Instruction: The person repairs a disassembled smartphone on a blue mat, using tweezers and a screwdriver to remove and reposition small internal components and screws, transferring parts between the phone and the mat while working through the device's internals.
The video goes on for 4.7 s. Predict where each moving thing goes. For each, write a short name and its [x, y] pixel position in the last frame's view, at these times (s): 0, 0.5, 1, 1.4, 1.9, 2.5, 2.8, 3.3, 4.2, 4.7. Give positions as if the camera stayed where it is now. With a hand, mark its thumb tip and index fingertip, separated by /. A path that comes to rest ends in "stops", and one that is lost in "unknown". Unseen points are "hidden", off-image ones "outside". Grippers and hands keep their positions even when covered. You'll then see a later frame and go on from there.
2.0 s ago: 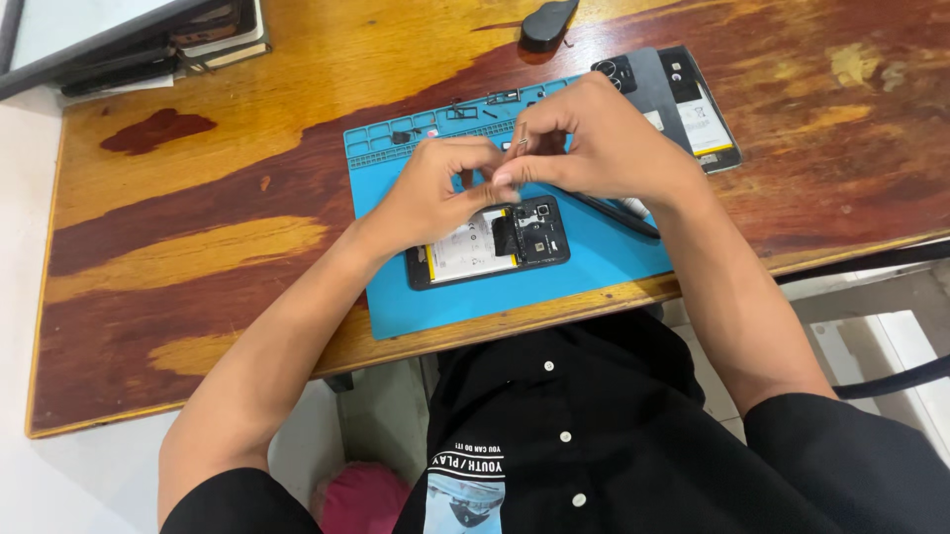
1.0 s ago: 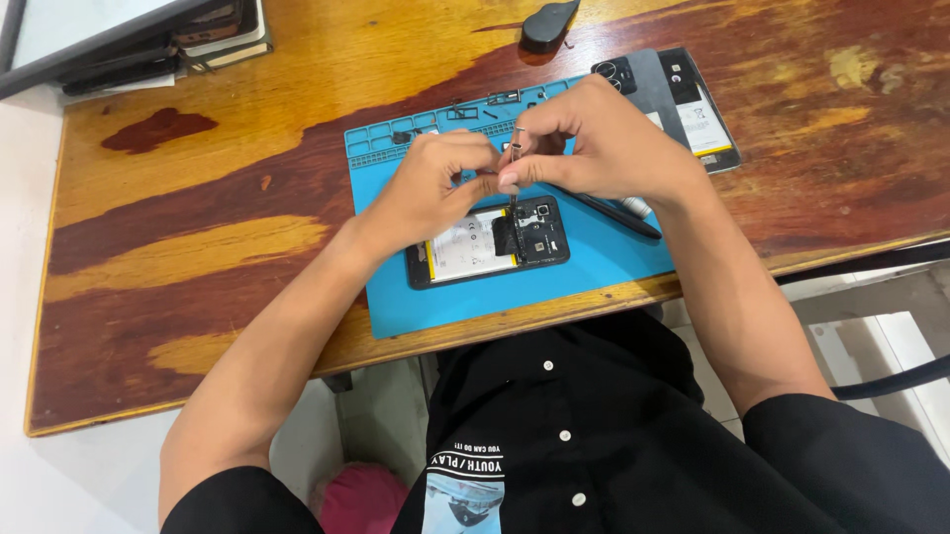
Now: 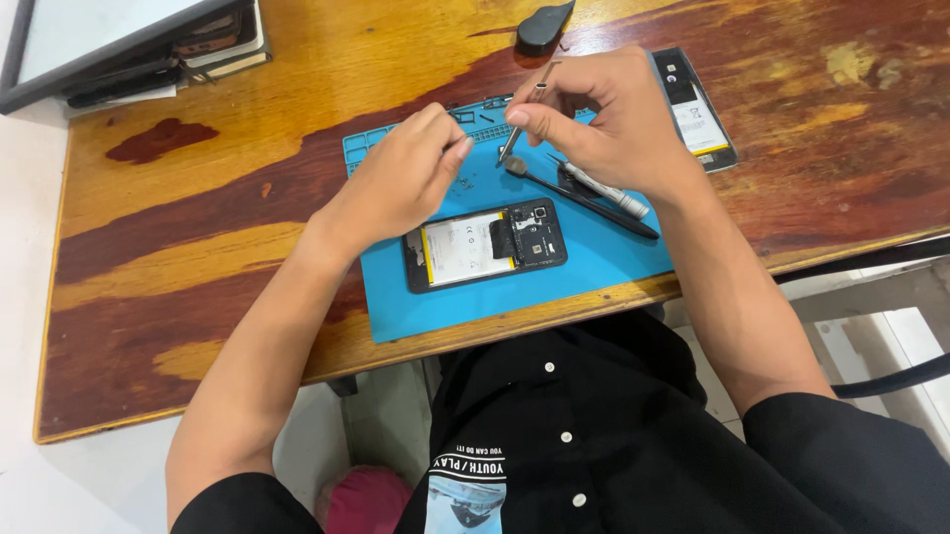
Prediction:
metal tweezers: [527, 111] [539, 87] [540, 86] [540, 87] [536, 89] [540, 89] [542, 88] [544, 82] stops
left hand: [468, 153]/[456, 153] [466, 106]/[475, 130] [466, 103]/[474, 130] [465, 100]/[473, 130] [465, 99]/[474, 128] [465, 102]/[474, 132] [464, 100]/[473, 130] [465, 98]/[471, 128] [469, 104]/[474, 129] [473, 105]/[478, 124]
right hand: [511, 114]/[519, 115] [538, 76]/[534, 78] [536, 74]/[533, 78] [536, 77]/[532, 79] [533, 78]/[530, 82] [535, 82]/[532, 83] [536, 78]/[535, 82] [541, 70]/[538, 76] stops

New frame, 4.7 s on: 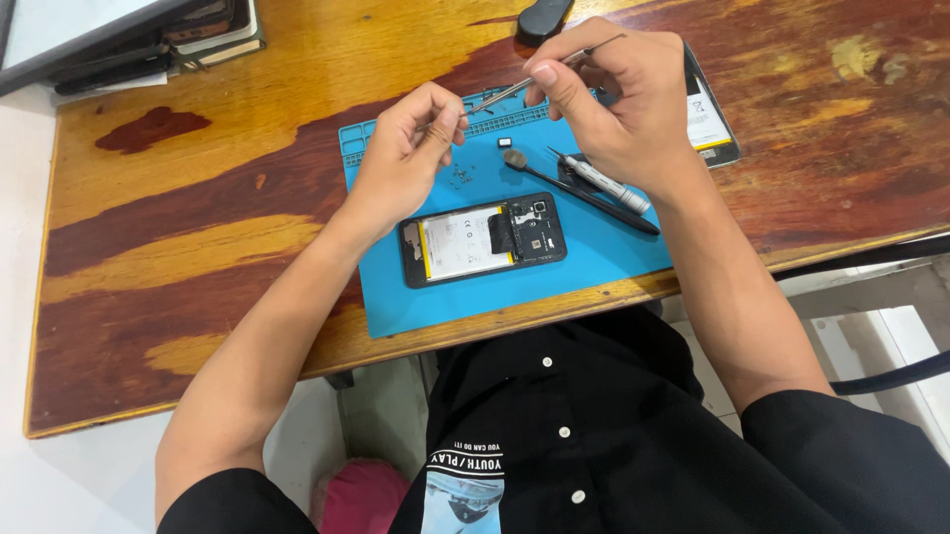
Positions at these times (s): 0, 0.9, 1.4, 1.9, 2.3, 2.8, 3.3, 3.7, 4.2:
metal tweezers: [543, 74] [575, 146] [605, 162] [596, 173] [601, 172] [597, 177] [586, 163] [574, 170] [577, 175]
left hand: [466, 100]/[471, 122] [512, 167]/[512, 171] [528, 168]/[525, 186] [525, 162]/[522, 192] [526, 162]/[523, 191] [525, 163]/[524, 190] [520, 216]/[544, 190] [540, 218]/[535, 202] [512, 225]/[516, 209]
right hand: [539, 63]/[538, 77] [554, 145]/[561, 140] [599, 155]/[602, 148] [580, 169]/[588, 159] [580, 169]/[587, 158] [572, 172]/[577, 166] [574, 154]/[579, 156] [560, 162]/[565, 163] [574, 161]/[575, 162]

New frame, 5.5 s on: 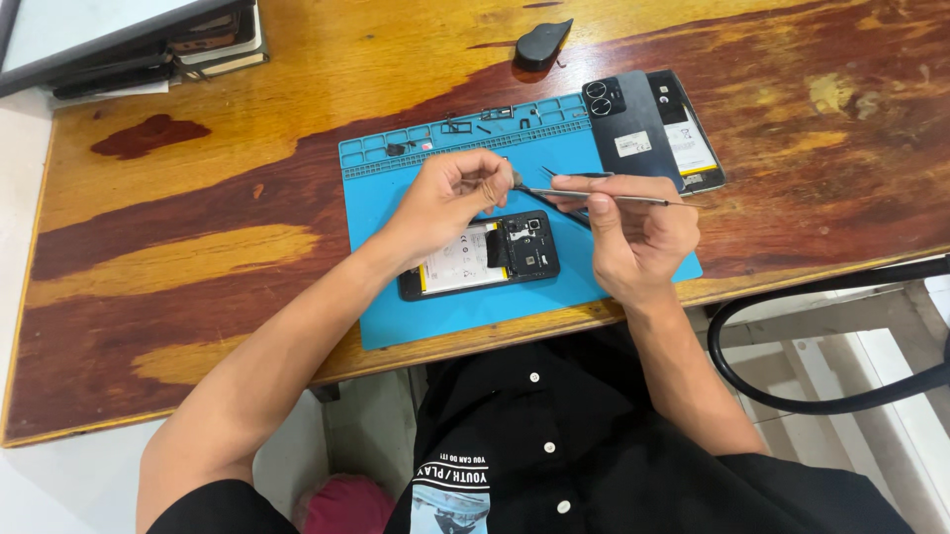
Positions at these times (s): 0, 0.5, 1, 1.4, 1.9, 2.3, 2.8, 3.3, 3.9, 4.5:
metal tweezers: [601, 196] [604, 194] [603, 195] [601, 190] [580, 186] [572, 192] stops
left hand: [516, 177]/[519, 188] [517, 172]/[526, 185] [520, 176]/[523, 192] [519, 183]/[524, 194] [529, 265]/[537, 219] [528, 265]/[535, 220] [529, 265]/[536, 219] [526, 265]/[536, 219] [527, 264]/[537, 222] [533, 234]/[537, 213]
right hand: [595, 190]/[599, 178] [586, 189]/[592, 174] [582, 190]/[588, 178] [581, 184]/[586, 176] [563, 176]/[571, 182] [555, 185]/[565, 186] [553, 191]/[559, 192] [551, 194]/[557, 193] [555, 192]/[559, 191] [536, 196]/[557, 198]

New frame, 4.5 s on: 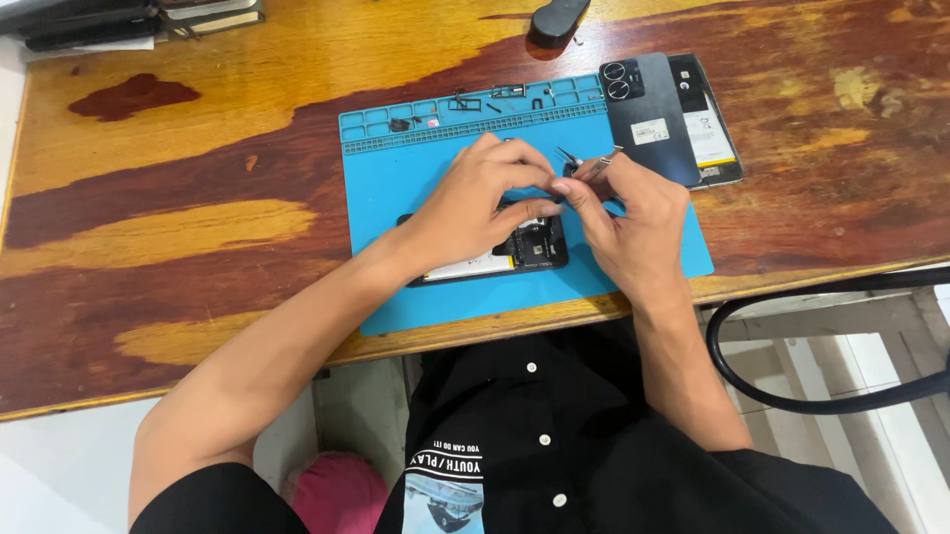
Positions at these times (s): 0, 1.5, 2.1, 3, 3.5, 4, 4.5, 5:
metal tweezers: [589, 174] [574, 186] [574, 182] [579, 198] [571, 183] [572, 181] [569, 179] [581, 177]
left hand: [551, 217]/[556, 195] [554, 206]/[563, 198] [551, 216]/[552, 200] [542, 207]/[554, 198] [550, 202]/[565, 190] [552, 201]/[562, 188] [554, 205]/[559, 190] [471, 154]/[468, 148]
right hand: [557, 177]/[579, 179] [560, 188]/[569, 181] [565, 184]/[572, 176] [563, 197]/[564, 185] [571, 191]/[566, 177] [574, 185]/[569, 175] [567, 184]/[573, 176] [576, 176]/[583, 170]

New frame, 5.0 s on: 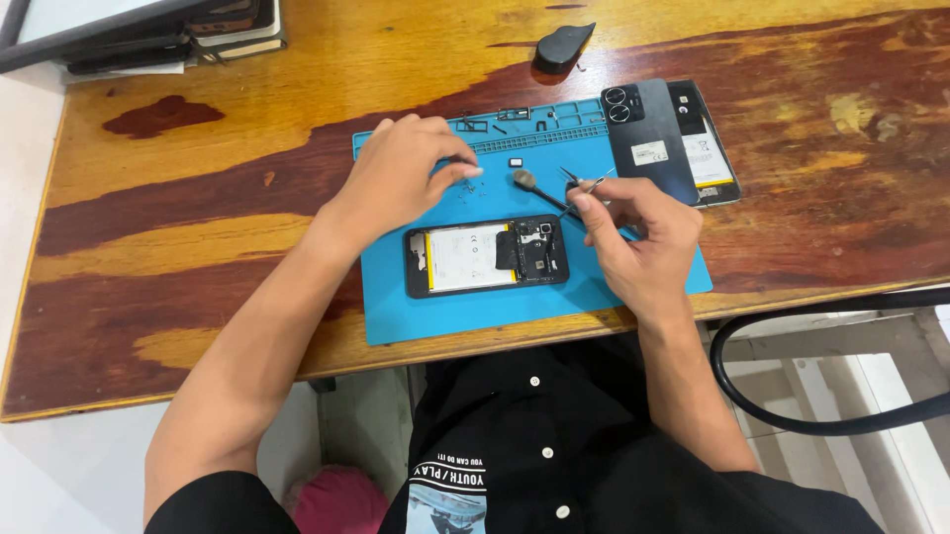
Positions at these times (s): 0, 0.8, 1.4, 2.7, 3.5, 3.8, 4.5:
metal tweezers: [585, 194] [613, 182] [611, 184] [610, 195] [617, 218] [641, 224] [618, 253]
left hand: [478, 171]/[475, 165] [501, 166]/[487, 163] [496, 168]/[484, 164] [524, 175]/[521, 191] [542, 195]/[538, 209] [557, 226]/[552, 233] [551, 338]/[555, 281]
right hand: [580, 193]/[587, 188] [609, 179]/[617, 174] [609, 178]/[616, 174] [632, 196]/[644, 182] [589, 210]/[601, 196] [602, 225]/[608, 215] [588, 256]/[589, 254]

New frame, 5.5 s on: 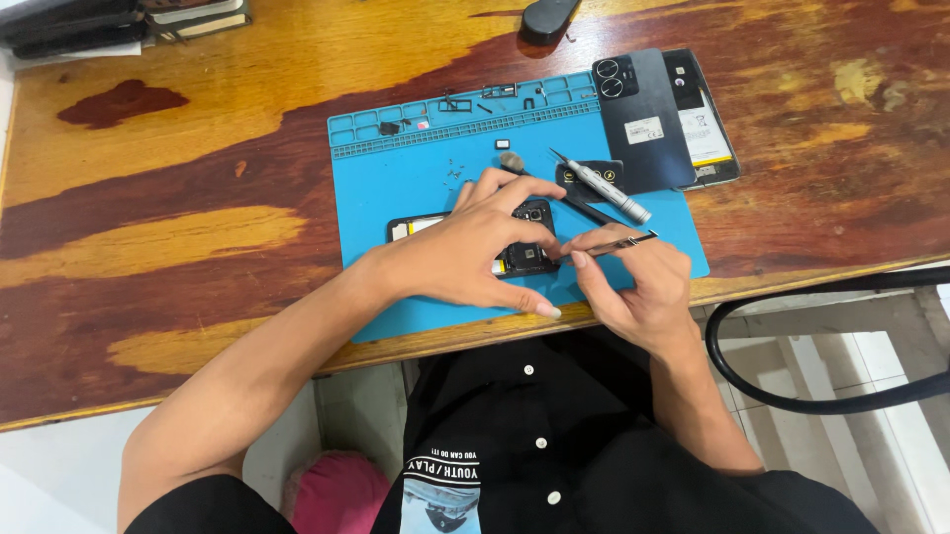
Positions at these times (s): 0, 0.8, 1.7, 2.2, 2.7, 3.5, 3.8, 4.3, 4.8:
metal tweezers: [606, 248] [579, 251] [586, 239] [582, 245] [593, 251] [600, 243] [598, 250] [585, 260] [608, 238]
left hand: [544, 329]/[551, 266] [551, 276]/[553, 261] [554, 265]/[565, 248] [552, 267]/[568, 252] [556, 278]/[564, 259] [556, 276]/[560, 258] [559, 281]/[568, 256] [562, 278]/[566, 262] [545, 232]/[549, 213]
right hand: [578, 249]/[578, 244] [556, 261]/[567, 252] [560, 257]/[563, 245] [558, 261]/[564, 246] [556, 263]/[567, 244] [565, 256]/[580, 253] [567, 260]/[570, 243] [566, 270]/[570, 248] [574, 257]/[590, 248]

